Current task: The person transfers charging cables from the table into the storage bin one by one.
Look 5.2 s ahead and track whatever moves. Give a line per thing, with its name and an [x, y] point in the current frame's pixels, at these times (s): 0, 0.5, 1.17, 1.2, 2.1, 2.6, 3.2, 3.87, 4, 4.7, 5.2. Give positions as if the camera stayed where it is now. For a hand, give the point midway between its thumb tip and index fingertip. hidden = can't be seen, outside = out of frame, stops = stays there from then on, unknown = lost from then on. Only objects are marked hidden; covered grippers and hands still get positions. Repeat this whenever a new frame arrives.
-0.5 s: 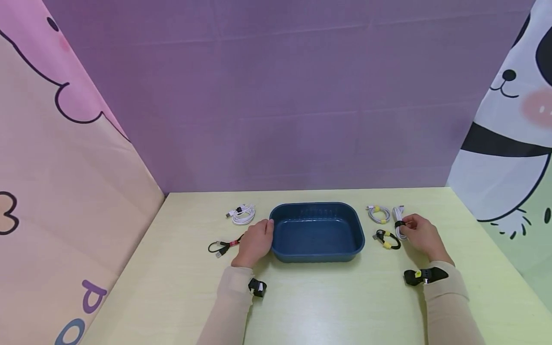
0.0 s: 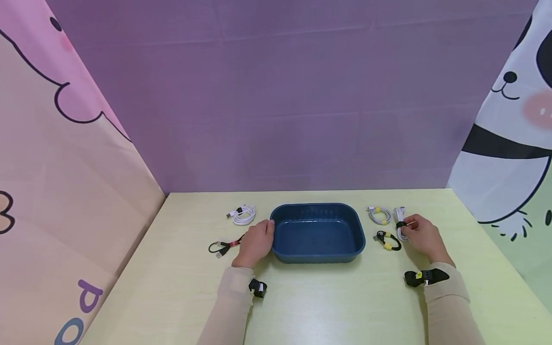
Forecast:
long white cable bundle with black strap: [401, 224] [402, 220] [404, 212] [404, 212] [398, 205] [394, 204] [388, 202] [384, 202] [383, 202] [379, 202] [375, 203]
right hand: [392, 224] [393, 220] [395, 211] [394, 211] [390, 204] [385, 203] [380, 201] [376, 201] [375, 201] [371, 201] [368, 201]

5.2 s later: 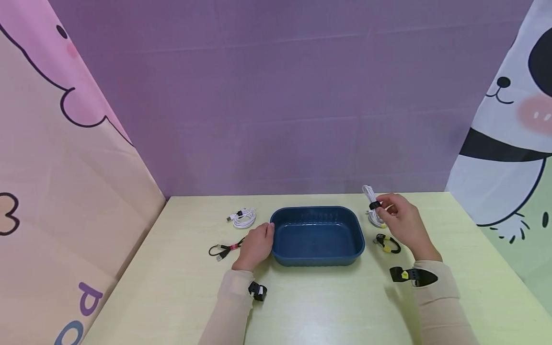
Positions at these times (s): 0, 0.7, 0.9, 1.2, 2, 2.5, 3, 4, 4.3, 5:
long white cable bundle with black strap: [374, 205] [370, 206] [369, 207] [369, 208] [363, 210] [359, 211] [354, 213] [348, 216] [347, 217] [343, 219]
right hand: [367, 204] [362, 205] [362, 206] [361, 206] [357, 208] [352, 210] [348, 212] [341, 215] [339, 215] [336, 218]

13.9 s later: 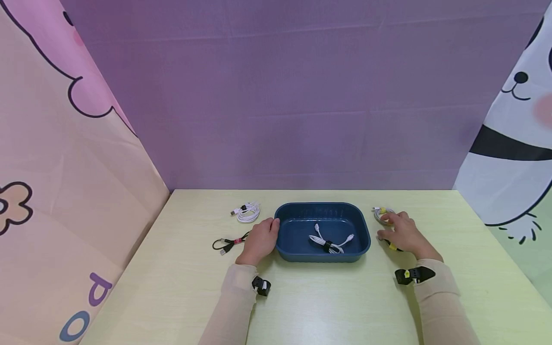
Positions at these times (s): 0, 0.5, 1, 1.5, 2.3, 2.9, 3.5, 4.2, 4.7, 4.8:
coiled black cable with yellow ties: [392, 244] [392, 244] [392, 244] [392, 244] [395, 243] [395, 236] [393, 232] [392, 228] [390, 225] [390, 224]
right hand: [369, 225] [370, 225] [370, 227] [375, 232] [378, 239] [376, 233] [375, 228] [373, 225] stops

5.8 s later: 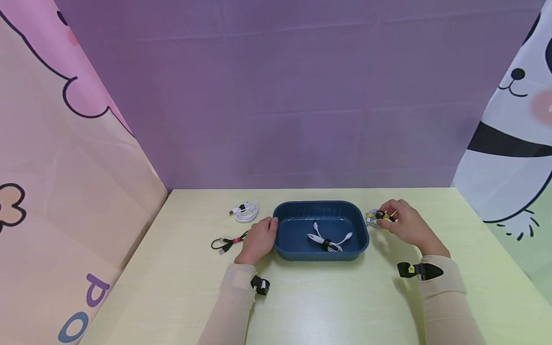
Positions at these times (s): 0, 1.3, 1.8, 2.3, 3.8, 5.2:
coiled black cable with yellow ties: [386, 218] [379, 215] [376, 215] [372, 215] [367, 216] [363, 214]
right hand: [368, 215] [363, 214] [360, 214] [356, 213] [350, 216] [347, 213]

